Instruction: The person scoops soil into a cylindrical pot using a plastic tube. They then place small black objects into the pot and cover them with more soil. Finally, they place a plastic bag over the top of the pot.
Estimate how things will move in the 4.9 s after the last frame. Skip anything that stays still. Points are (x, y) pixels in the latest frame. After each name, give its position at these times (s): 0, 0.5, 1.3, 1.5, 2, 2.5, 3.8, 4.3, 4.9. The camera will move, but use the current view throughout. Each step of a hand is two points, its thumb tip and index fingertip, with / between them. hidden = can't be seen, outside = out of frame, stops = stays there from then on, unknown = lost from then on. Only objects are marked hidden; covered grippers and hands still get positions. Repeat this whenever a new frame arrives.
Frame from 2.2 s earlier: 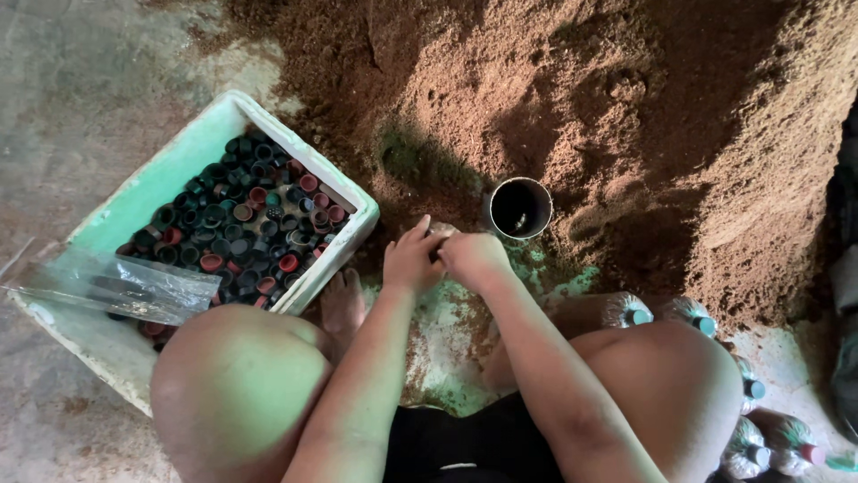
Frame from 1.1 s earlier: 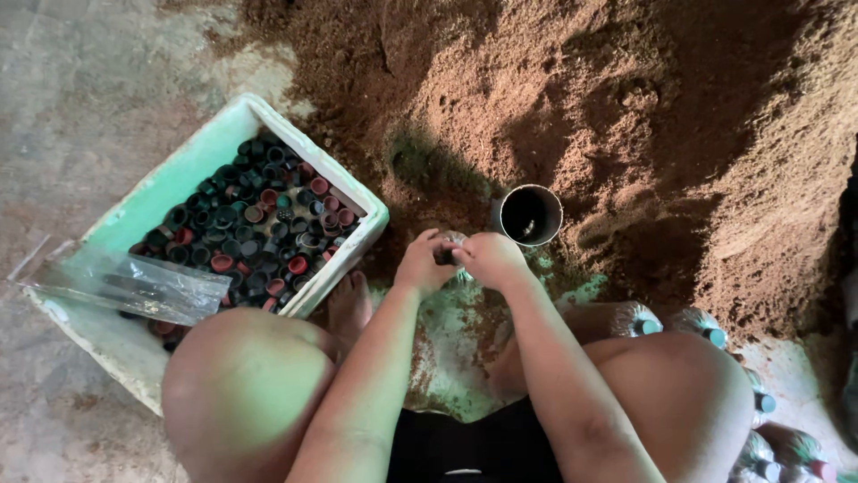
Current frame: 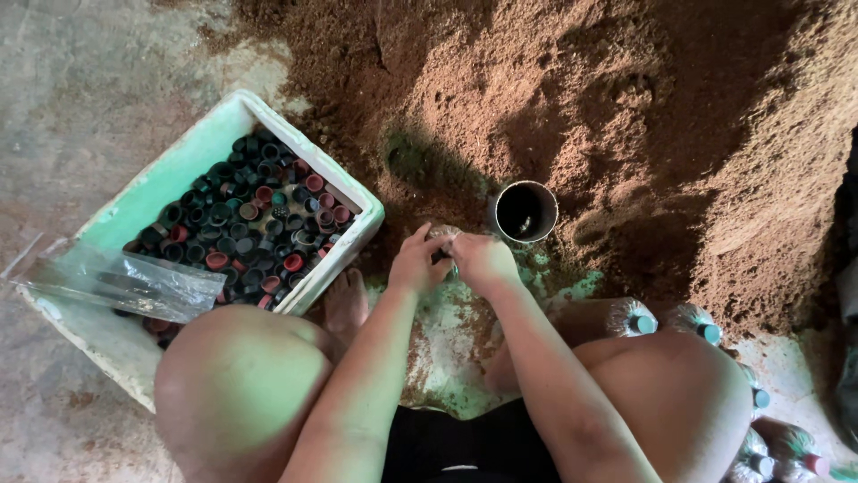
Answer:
right hand: (454, 251)/(463, 256) (440, 252)/(466, 261) (460, 259)/(466, 270) (456, 270)/(458, 272) (468, 244)/(468, 250) (468, 254)/(455, 243) (451, 257)/(451, 253) (459, 263)/(451, 259) (444, 262)/(447, 246)

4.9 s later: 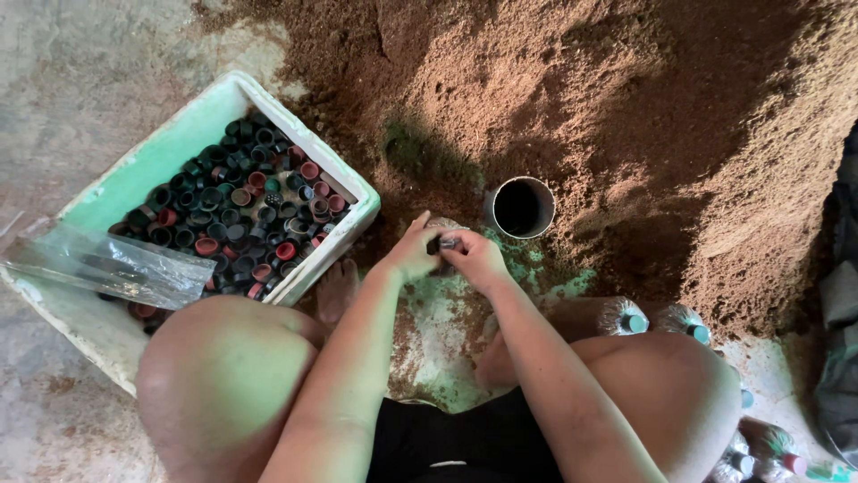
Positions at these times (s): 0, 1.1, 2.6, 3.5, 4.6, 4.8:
left hand: (442, 260)/(451, 231) (418, 238)/(426, 243) (447, 252)/(440, 231) (452, 267)/(454, 237) (453, 274)/(438, 220) (458, 280)/(426, 212)
right hand: (440, 255)/(444, 239) (432, 255)/(433, 237) (442, 246)/(444, 221) (454, 260)/(452, 237) (448, 267)/(449, 231) (474, 247)/(476, 235)

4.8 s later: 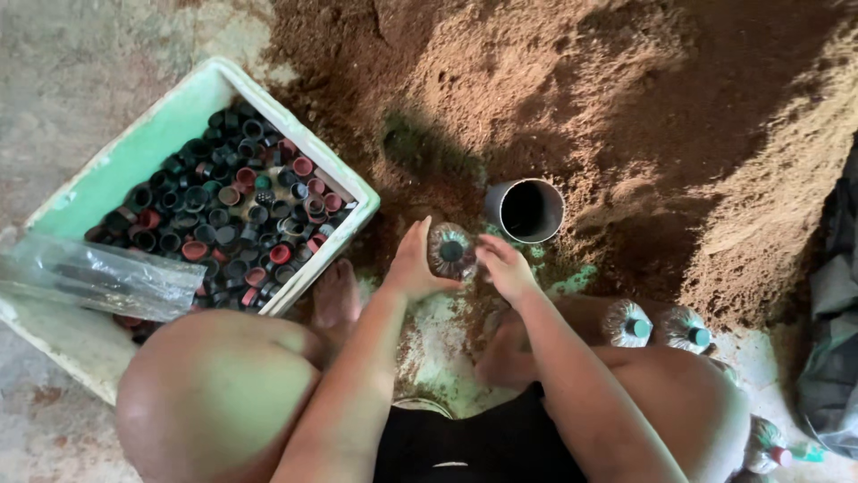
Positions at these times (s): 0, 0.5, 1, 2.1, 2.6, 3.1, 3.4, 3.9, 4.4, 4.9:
soil-filled plastic bag: (450, 252) (449, 254) (627, 278) (652, 275) (656, 274) (656, 272) (681, 272) (675, 280) stops
small black cap: (450, 251) (452, 241) (646, 249) (667, 277) (672, 280) (677, 279) (704, 274) (697, 274) stops
left hand: (463, 289)/(428, 216) (456, 247)/(422, 235) (655, 262)/(602, 255) (634, 298)/(622, 271) (624, 299)/(622, 278) (617, 296)/(617, 274) (613, 281)/(606, 265) (560, 228)/(558, 204) (245, 239)/(245, 216) (283, 303)/(278, 295)
right hand: (478, 251)/(480, 238) (449, 247)/(454, 232) (644, 252)/(645, 243) (660, 279)/(684, 270) (661, 288)/(700, 269) (668, 287)/(706, 269) (674, 285)/(719, 267) (575, 241)/(558, 206) (303, 272)/(290, 236) (303, 269)/(311, 265)

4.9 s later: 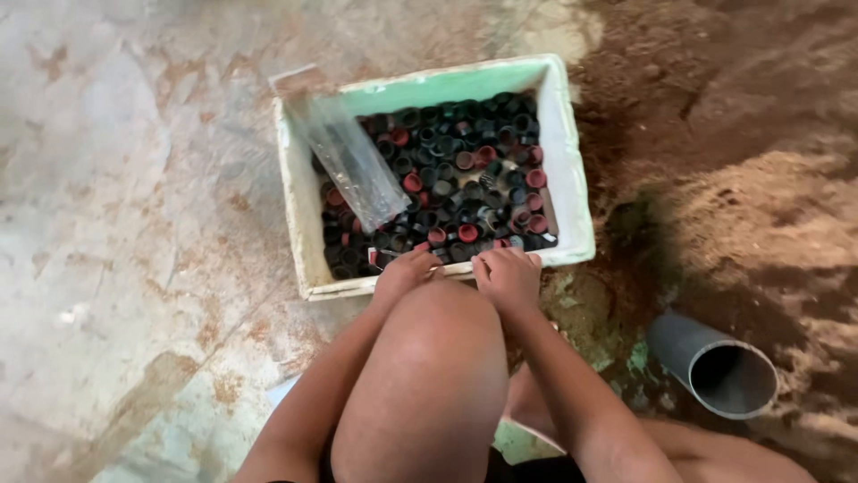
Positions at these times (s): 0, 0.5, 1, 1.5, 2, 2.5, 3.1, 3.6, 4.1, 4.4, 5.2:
grey plastic tube: (711, 364) (711, 364) (711, 364) (711, 364) (711, 364) (711, 364) (711, 364) (714, 366) (593, 364) (597, 372) (648, 360)
empty clear plastic bag: (346, 152) (343, 149) (398, 159) (466, 163) (745, 252) (744, 381) (736, 306) (734, 305) (639, 297) (657, 310) (681, 293)
left hand: (441, 275)/(443, 265) (375, 218)/(351, 221) (460, 233)/(461, 225) (514, 231)/(510, 239) (797, 334)/(744, 279) (733, 387)/(683, 354) (712, 321)/(697, 307) (730, 350)/(712, 318) (627, 335)/(617, 321) (658, 353)/(634, 342) (667, 327)/(658, 290)
right hand: (476, 260)/(481, 261) (475, 251)/(480, 255) (475, 226)/(488, 200) (539, 212)/(542, 205) (773, 320)/(763, 315) (817, 427)/(814, 409) (826, 390)/(824, 369) (820, 412)/(768, 393) (645, 370)/(646, 383) (632, 374)/(633, 371) (714, 389)/(709, 369)

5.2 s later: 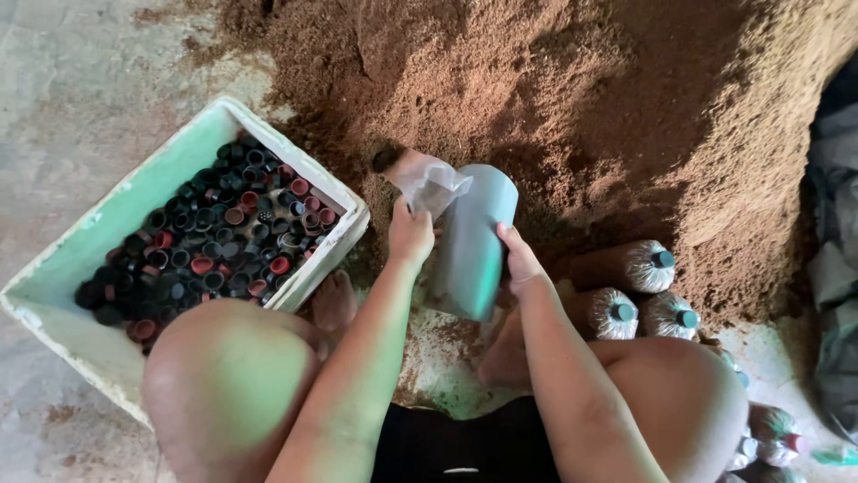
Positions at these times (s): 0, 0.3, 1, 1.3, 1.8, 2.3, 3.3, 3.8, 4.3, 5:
grey plastic tube: (472, 243) (459, 251) (470, 289) (475, 277) (469, 268) (451, 269) (454, 243) (453, 231) (451, 231) (450, 240)
empty clear plastic bag: (425, 182) (407, 183) (405, 184) (408, 182) (408, 184) (409, 170) (442, 107) (446, 77) (433, 81) (438, 95)
left hand: (424, 210)/(410, 193) (415, 217)/(393, 200) (366, 185)/(385, 192) (385, 197)/(379, 193) (422, 229)/(413, 202) (477, 231)/(416, 192) (455, 188)/(411, 157) (468, 174)/(427, 135) (453, 193)/(402, 149) (475, 219)/(409, 158)
right hand: (496, 224)/(498, 215) (490, 236)/(486, 218) (477, 303)/(464, 219) (461, 289)/(473, 210) (448, 268)/(485, 203) (437, 248)/(470, 203) (469, 184)/(495, 156) (493, 159)/(485, 135) (495, 165)/(488, 146) (469, 174)/(492, 156)

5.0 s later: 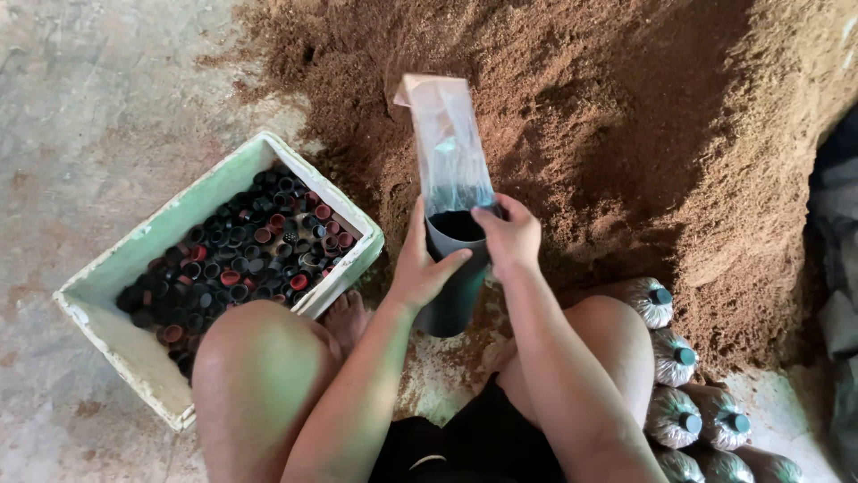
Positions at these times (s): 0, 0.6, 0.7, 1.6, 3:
grey plastic tube: (453, 268) (455, 275) (454, 273) (471, 266) (471, 265)
empty clear plastic bag: (446, 142) (463, 145) (461, 140) (474, 136) (468, 151)
left hand: (473, 250)/(419, 194) (468, 247)/(423, 197) (468, 238)/(423, 189) (435, 210)/(434, 202) (469, 217)/(434, 203)
right hand: (472, 210)/(494, 196) (510, 206)/(499, 201) (504, 212)/(497, 202) (506, 233)/(514, 210) (489, 216)/(505, 200)

